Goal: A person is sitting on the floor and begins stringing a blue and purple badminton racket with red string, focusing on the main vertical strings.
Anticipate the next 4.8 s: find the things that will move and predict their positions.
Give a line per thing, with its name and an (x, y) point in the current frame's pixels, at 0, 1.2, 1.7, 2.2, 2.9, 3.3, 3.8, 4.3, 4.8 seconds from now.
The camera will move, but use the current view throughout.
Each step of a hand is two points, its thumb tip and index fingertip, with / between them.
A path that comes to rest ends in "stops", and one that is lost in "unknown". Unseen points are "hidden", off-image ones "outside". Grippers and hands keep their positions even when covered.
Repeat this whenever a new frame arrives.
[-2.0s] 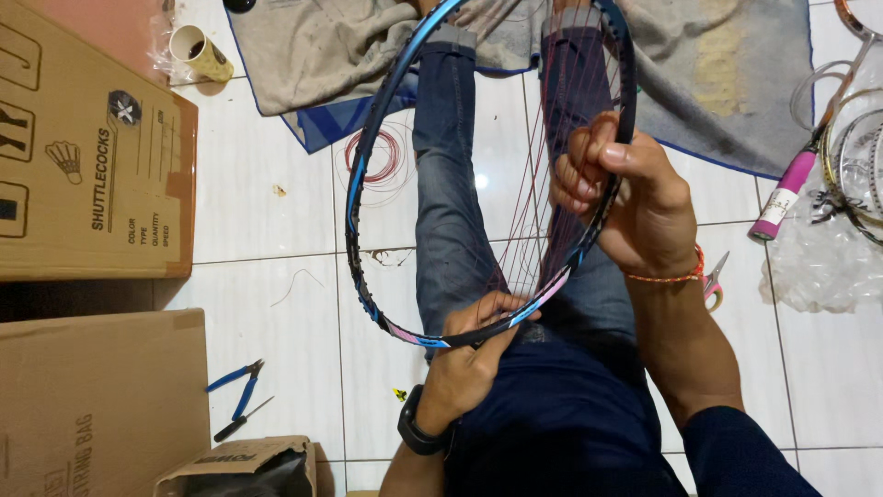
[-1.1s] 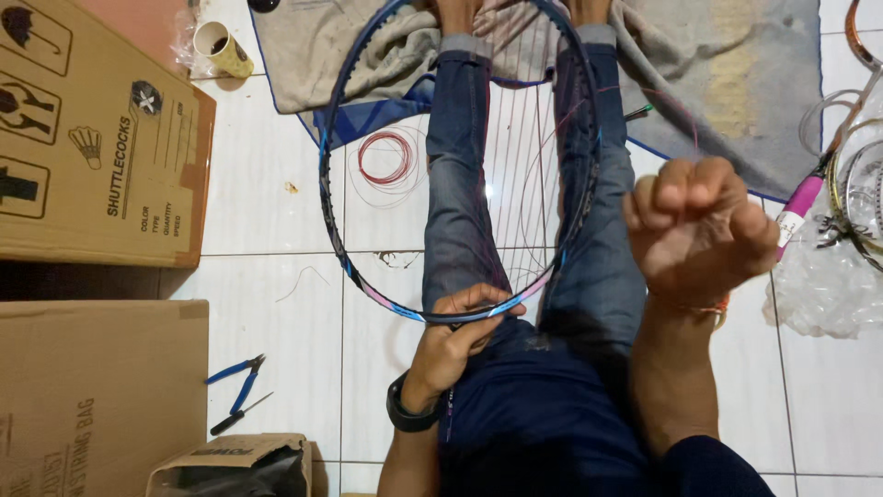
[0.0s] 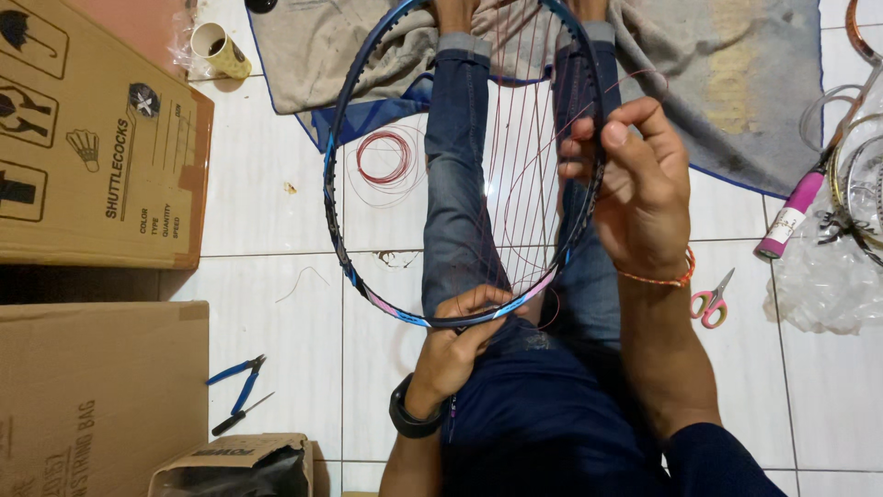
blue and purple badminton racket: (465, 168) (478, 177) (480, 176) (490, 171) (521, 163) (466, 157) (282, 184) (380, 175) (286, 186)
left hand: (508, 316)/(518, 311) (501, 310)/(517, 301) (506, 311)/(521, 302) (515, 303)/(528, 297) (538, 297)/(577, 255) (459, 280)/(542, 246) (375, 307)/(413, 263) (455, 292)/(477, 265) (403, 291)/(427, 277)
right hand: (609, 131)/(621, 126) (563, 231)/(560, 221) (565, 231)/(561, 219) (570, 252)/(569, 249) (611, 236)/(597, 208) (666, 313)/(673, 309) (584, 218)/(572, 205) (540, 211)/(538, 232) (581, 178)/(579, 163)

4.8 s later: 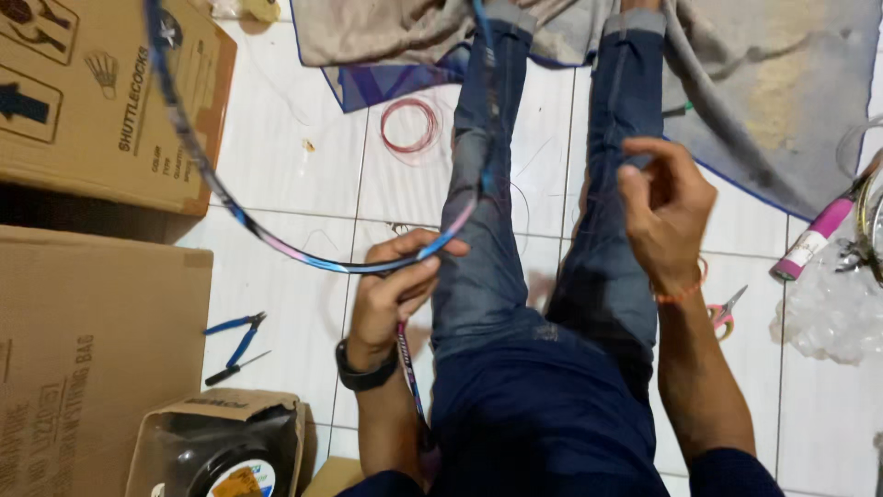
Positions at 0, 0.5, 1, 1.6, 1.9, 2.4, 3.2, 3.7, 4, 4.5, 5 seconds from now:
blue and purple badminton racket: (331, 138) (442, 141) (440, 126) (572, 131) (613, 152) (642, 173) (606, 176) (582, 169) (580, 169) (541, 151) (542, 155)
left hand: (436, 264)/(461, 254) (501, 252)/(508, 237) (517, 214)/(521, 205) (588, 253)/(594, 235) (594, 302)/(612, 290) (603, 291)/(621, 286) (592, 314)/(611, 304) (592, 304)/(596, 290) (590, 302)/(595, 291) (566, 289)/(570, 276) (564, 288)/(568, 273)
right hand: (629, 174)/(629, 159) (585, 193)/(581, 226) (662, 179)/(662, 150) (546, 280)/(564, 305) (721, 207)/(713, 196) (747, 131)/(741, 120) (743, 74)/(747, 100) (726, 72)/(717, 87) (701, 86)/(709, 105) (677, 101)/(674, 108) (655, 82)/(654, 96)

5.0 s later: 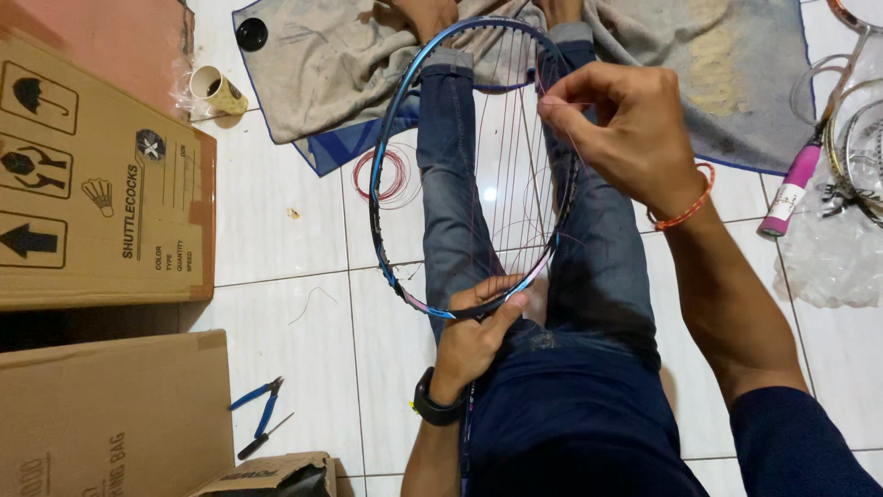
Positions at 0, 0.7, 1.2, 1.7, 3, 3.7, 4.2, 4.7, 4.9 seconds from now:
blue and purple badminton racket: (475, 179) (454, 176) (428, 165) (427, 155) (493, 131) (441, 119) (273, 158) (283, 155) (217, 203)
left hand: (524, 296)/(529, 280) (511, 293)/(515, 277) (486, 271)/(491, 259) (493, 268)/(496, 255) (536, 226)/(530, 200) (411, 68)/(521, 138) (268, 120)/(354, 119) (284, 130)/(361, 154) (202, 192)/(278, 177)
right hand: (543, 98)/(547, 110) (541, 120)/(542, 123) (514, 297)/(510, 298) (549, 210)/(548, 244) (601, 233)/(588, 286) (509, 297)/(479, 298) (642, 189)/(649, 190) (839, 79)/(753, 105) (860, 78)/(825, 94)

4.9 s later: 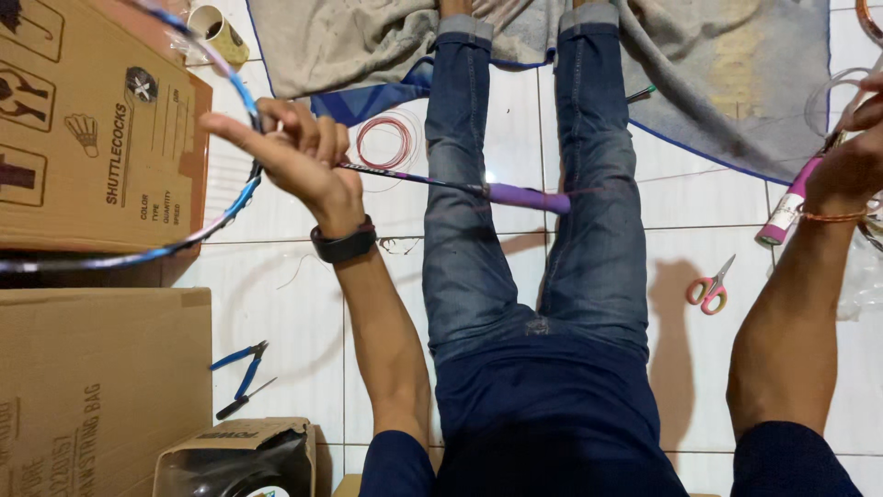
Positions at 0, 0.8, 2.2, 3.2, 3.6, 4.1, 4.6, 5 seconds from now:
blue and purple badminton racket: (221, 149) (496, 214) (495, 330) stops
coil of red string: (385, 142) (385, 142) (378, 140) (393, 193) (332, 114) (567, 162) (575, 195) (549, 183)
left hand: (209, 132)/(291, 126) (514, 221)/(565, 222) (389, 158)/(384, 147) (365, 179)/(360, 184) (329, 122)/(320, 102) (556, 156)/(577, 89) (539, 182)/(553, 211) (535, 164)/(538, 192)
right hand: outside/(854, 104) (622, 302)/(594, 249) (491, 249)/(480, 239) (516, 226)/(508, 218) (547, 206)/(539, 197) (585, 154)/(577, 137) (606, 175)/(612, 164) (571, 178)/(574, 168)

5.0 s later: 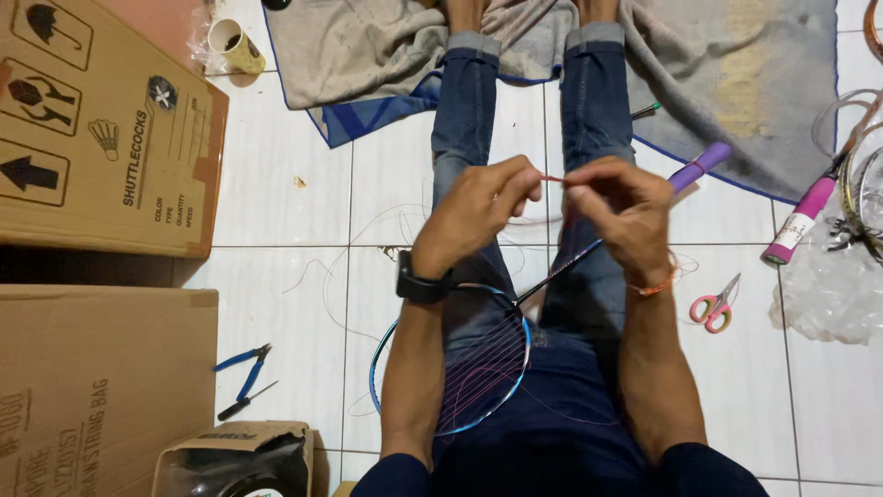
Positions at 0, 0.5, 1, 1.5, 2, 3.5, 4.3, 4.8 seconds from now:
coil of red string: (549, 191) (559, 228) (565, 194) (560, 227) (574, 199) (579, 183) (570, 187) (563, 175)
left hand: (535, 172)/(538, 199) (581, 240)/(574, 231) (538, 190)/(547, 210) (565, 226)/(566, 223) (536, 211)/(529, 206) (576, 184)/(586, 138) (564, 178)/(565, 133) (542, 172)/(506, 123)
right hand: (572, 187)/(575, 177) (575, 209)/(577, 197) (590, 194)/(593, 183) (577, 210)/(574, 203) (628, 179)/(628, 168) (573, 181)/(577, 166) (576, 182)/(581, 171) (598, 171)/(606, 157)

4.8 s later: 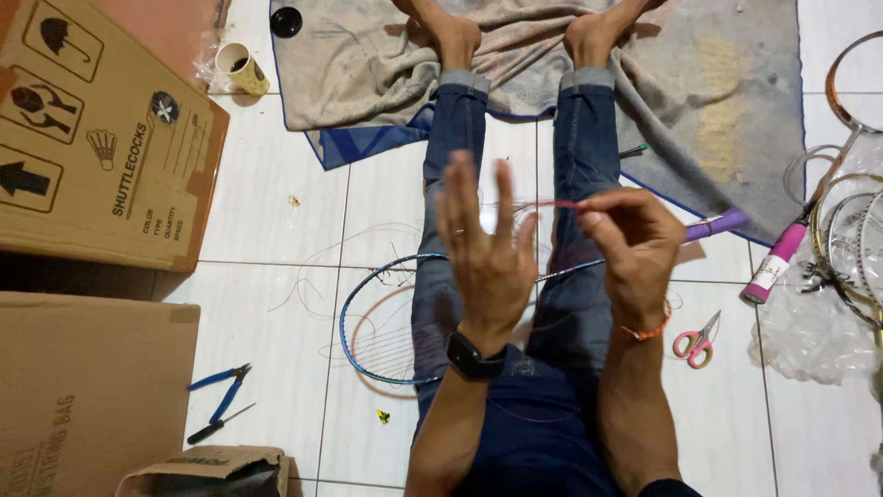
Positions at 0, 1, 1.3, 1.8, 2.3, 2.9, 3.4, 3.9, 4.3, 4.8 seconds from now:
coil of red string: (555, 214) (555, 215) (550, 215) (555, 212) (556, 220) (560, 220) (564, 229) (576, 219) (563, 224) (567, 233)
left hand: (535, 210)/(505, 163) (482, 205)/(479, 166) (488, 208)/(463, 162) (520, 208)/(526, 181) (552, 222)/(562, 190) (534, 218)/(548, 194) (577, 242)/(568, 186) (549, 227)/(504, 166) (532, 223)/(552, 198) (567, 257)/(569, 191)
right hand: (587, 212)/(595, 200) (611, 204)/(617, 195) (607, 203)/(614, 196) (591, 209)/(595, 202) (555, 221)/(563, 215) (573, 217)/(580, 210) (574, 223)/(579, 218) (619, 215)/(628, 210) (591, 223)/(595, 218) (570, 231)/(576, 225)

